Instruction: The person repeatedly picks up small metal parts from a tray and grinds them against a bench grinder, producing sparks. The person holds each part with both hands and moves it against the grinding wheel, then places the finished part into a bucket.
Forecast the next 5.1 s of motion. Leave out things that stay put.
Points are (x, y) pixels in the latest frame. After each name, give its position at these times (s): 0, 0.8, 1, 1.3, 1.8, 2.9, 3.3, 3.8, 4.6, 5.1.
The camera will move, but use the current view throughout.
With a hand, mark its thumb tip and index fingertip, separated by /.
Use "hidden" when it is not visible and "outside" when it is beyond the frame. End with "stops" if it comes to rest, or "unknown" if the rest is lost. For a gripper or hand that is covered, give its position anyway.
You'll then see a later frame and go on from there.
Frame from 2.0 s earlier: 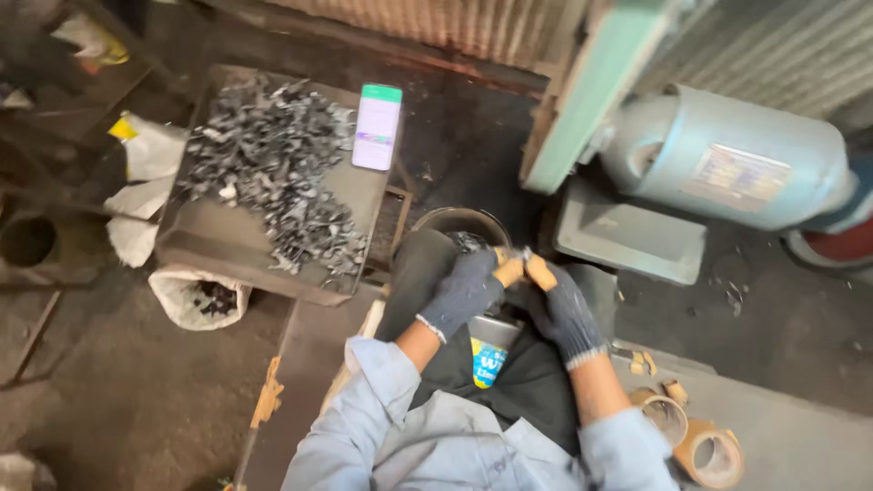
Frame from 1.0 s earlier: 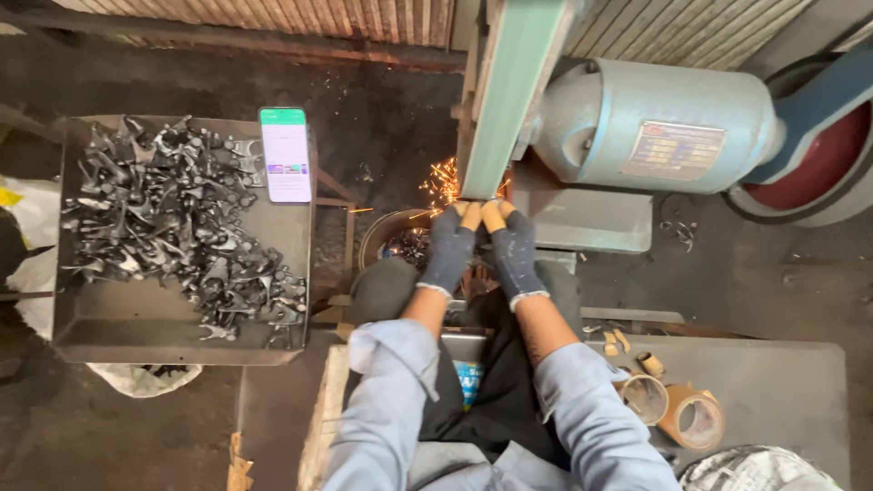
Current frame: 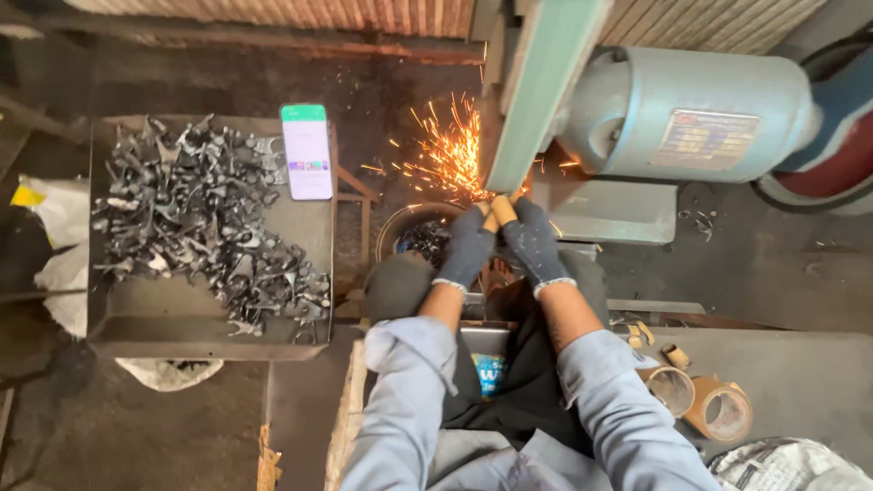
small forked metal part: (494, 199) (495, 193) (489, 196) (522, 201) (508, 227) (521, 253) (494, 196) (500, 223) (521, 196) (489, 239)
left hand: (492, 219)/(490, 210) (492, 204)/(500, 200) (485, 199)/(485, 195) (519, 209)/(517, 208) (512, 248)/(514, 218) (526, 282)/(525, 245) (502, 198)/(514, 198) (513, 262)/(508, 217) (527, 207)/(535, 210) (306, 242)/(299, 242)
right hand: (498, 203)/(501, 212) (501, 199)/(490, 205) (498, 193)/(487, 197) (538, 211)/(529, 202) (518, 253)/(506, 219) (529, 260)/(514, 255) (491, 209)/(489, 219) (503, 230)/(491, 222) (541, 180)/(526, 190) (491, 253)/(493, 234)

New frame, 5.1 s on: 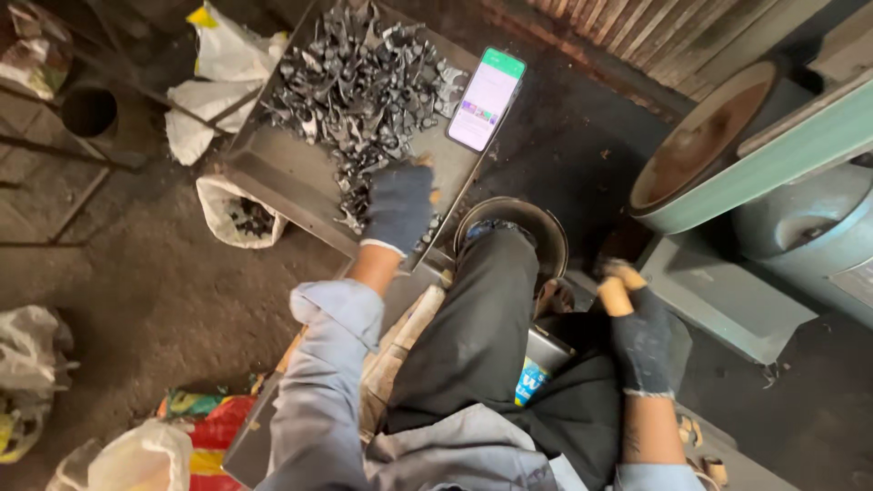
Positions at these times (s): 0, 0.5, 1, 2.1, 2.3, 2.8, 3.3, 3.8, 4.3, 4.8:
small forked metal part: hidden hidden (580, 254) (631, 253) (623, 235) (632, 240) (619, 269) (624, 235) (629, 245) (616, 227)
left hand: (440, 181)/(432, 177) (436, 172)/(435, 175) (582, 277)/(574, 236) (617, 257)/(619, 259) (619, 241)/(621, 245) (627, 245)/(629, 246) (603, 282)/(604, 260) (606, 257)/(611, 245) (623, 254)/(619, 247) (608, 229)/(606, 223)
right hand: (606, 281)/(613, 265) (536, 304)/(552, 282) (579, 280)/(593, 255) (641, 262)/(622, 249) (636, 241)/(620, 241) (644, 250)/(631, 246) (630, 272)/(654, 259) (630, 241)/(627, 244) (640, 251)/(629, 239) (626, 234)/(614, 227)

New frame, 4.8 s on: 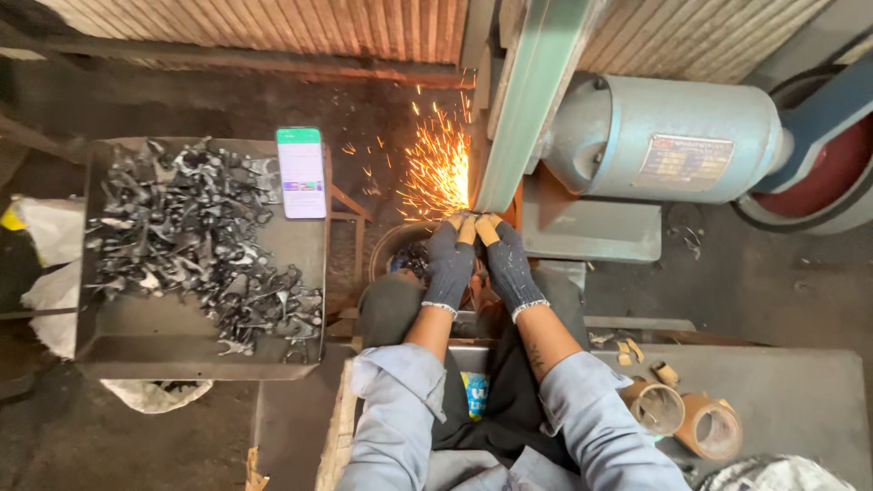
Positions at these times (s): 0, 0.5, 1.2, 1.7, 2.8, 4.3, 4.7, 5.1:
small forked metal part: (475, 214) (488, 248) (479, 219) (492, 275) (486, 236) hidden hidden hidden
small forked metal part: hidden hidden hidden hidden hidden (326, 224) (488, 274) (477, 217)
left hand: (470, 219)/(468, 213) (488, 274)/(486, 257) (491, 238)/(497, 231) (509, 301)/(492, 254) (500, 271)/(492, 239) (335, 236)/(323, 232) (479, 270)/(471, 256) (482, 225)/(472, 233)
right hand: (482, 218)/(472, 215) (482, 260)/(484, 254) (483, 234)/(478, 245) (500, 274)/(477, 267) (486, 244)/(477, 239) (430, 308)/(435, 268) (495, 277)/(497, 248) (490, 208)/(467, 214)

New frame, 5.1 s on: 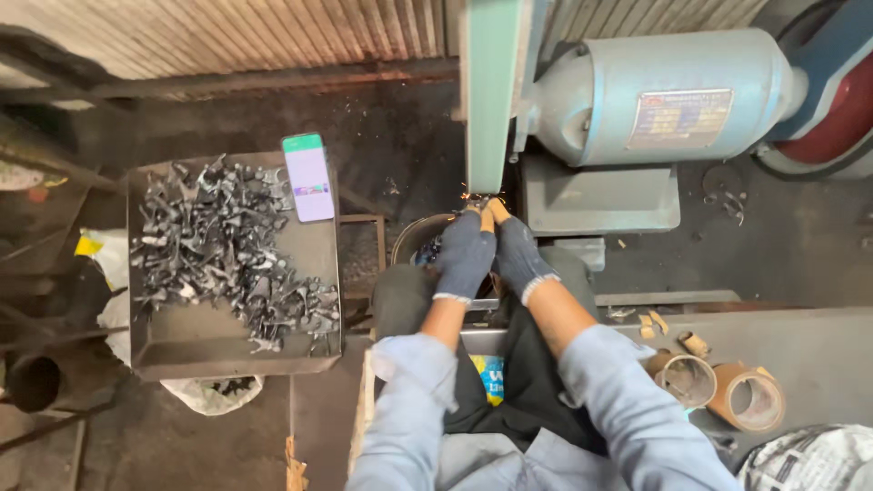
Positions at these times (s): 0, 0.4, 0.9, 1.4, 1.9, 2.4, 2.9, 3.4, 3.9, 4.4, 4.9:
small forked metal part: (482, 202) (490, 202) (510, 198) (494, 214) (494, 201) (496, 211) (488, 202) (493, 240) (492, 212) (495, 243) (496, 211)
left hand: (488, 210)/(480, 219) (483, 206)/(488, 201) (512, 203)/(516, 198) (497, 235)/(504, 224) (494, 224)/(489, 220) (485, 221)/(481, 213) (488, 208)/(484, 204) (496, 264)/(487, 223) (495, 230)/(504, 210) (492, 269)/(489, 226) (506, 224)/(514, 219)
right hand: (493, 192)/(471, 200) (501, 208)/(499, 205) (519, 199)/(517, 193) (495, 216)/(499, 206) (497, 203)/(493, 209) (500, 216)/(494, 210) (494, 200)/(483, 203) (496, 250)/(503, 240) (487, 223)/(482, 207) (492, 258)/(494, 238) (486, 237)/(482, 225)

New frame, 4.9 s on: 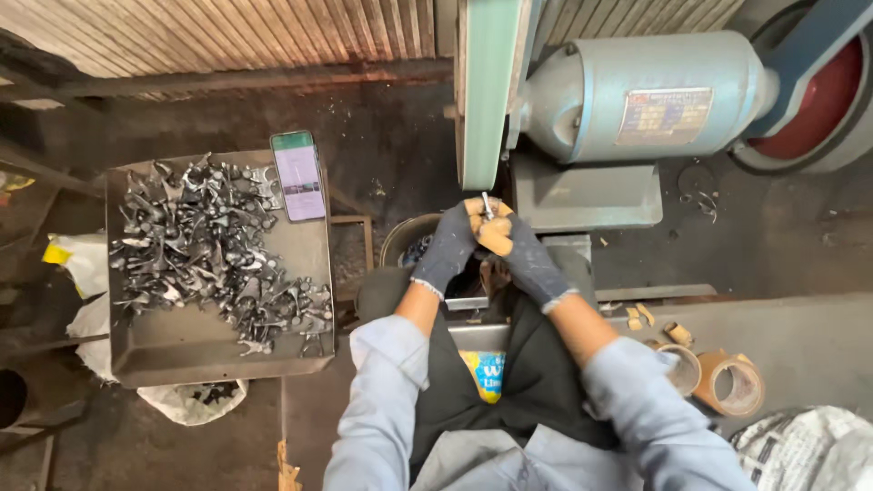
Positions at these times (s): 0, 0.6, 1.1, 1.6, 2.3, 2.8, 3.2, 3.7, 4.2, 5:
small forked metal part: (487, 209) (487, 225) (478, 201) (498, 188) hidden hidden hidden hidden hidden hidden
small forked metal part: hidden hidden hidden hidden hidden hidden hidden hidden (471, 260) (466, 204)
left hand: (497, 222)/(505, 217) (498, 262)/(497, 232) (481, 225)/(485, 224) (505, 195)/(513, 199) (313, 237)/(314, 235) (317, 264)/(318, 259) (318, 269)/(321, 259) (311, 261)/(297, 259) (481, 280)/(476, 271) (471, 211)/(462, 214)
right hand: (478, 235)/(474, 224) (488, 231)/(473, 231) (476, 202)/(470, 205) (516, 174)/(510, 185) (445, 296)/(448, 269) (451, 320)/(453, 290) (451, 321)/(457, 297) (444, 311)/(445, 284) (491, 263)/(482, 244) (476, 206)/(457, 203)

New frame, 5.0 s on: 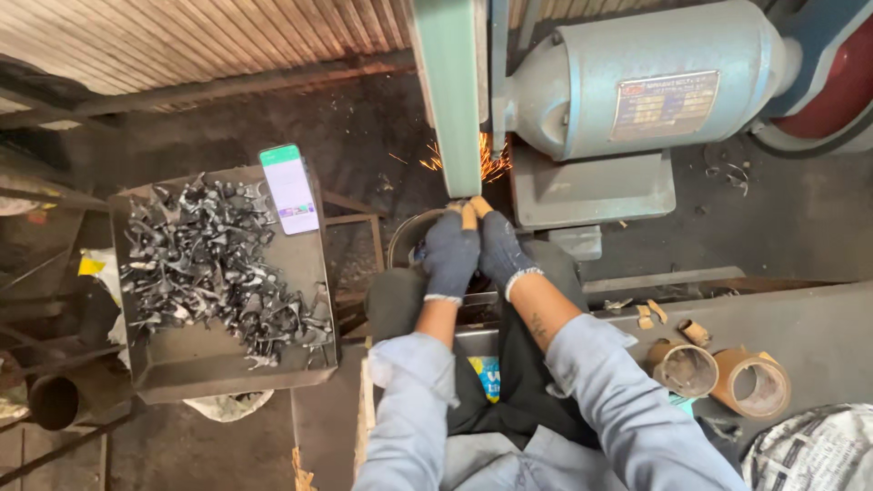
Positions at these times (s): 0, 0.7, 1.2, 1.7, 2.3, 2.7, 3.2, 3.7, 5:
small forked metal part: (464, 202) (495, 191) (498, 243) (529, 307) outside hidden hidden hidden hidden
small forked metal part: hidden hidden hidden hidden hidden hidden hidden (477, 269) (487, 191)
left hand: (469, 209)/(462, 212) (490, 201)/(496, 197) (504, 266)/(475, 226) (519, 326)/(528, 324) (512, 319)/(512, 303) (514, 334)/(502, 305) (331, 279)/(330, 273) (495, 303)/(480, 278) (491, 196)/(496, 193)
right hand: (474, 204)/(455, 202) (500, 196)/(498, 190) (512, 230)/(507, 211) (552, 311)/(547, 287) outside (690, 364)/(719, 328) (441, 317)/(449, 294) (488, 262)/(476, 261) (502, 194)/(491, 198)

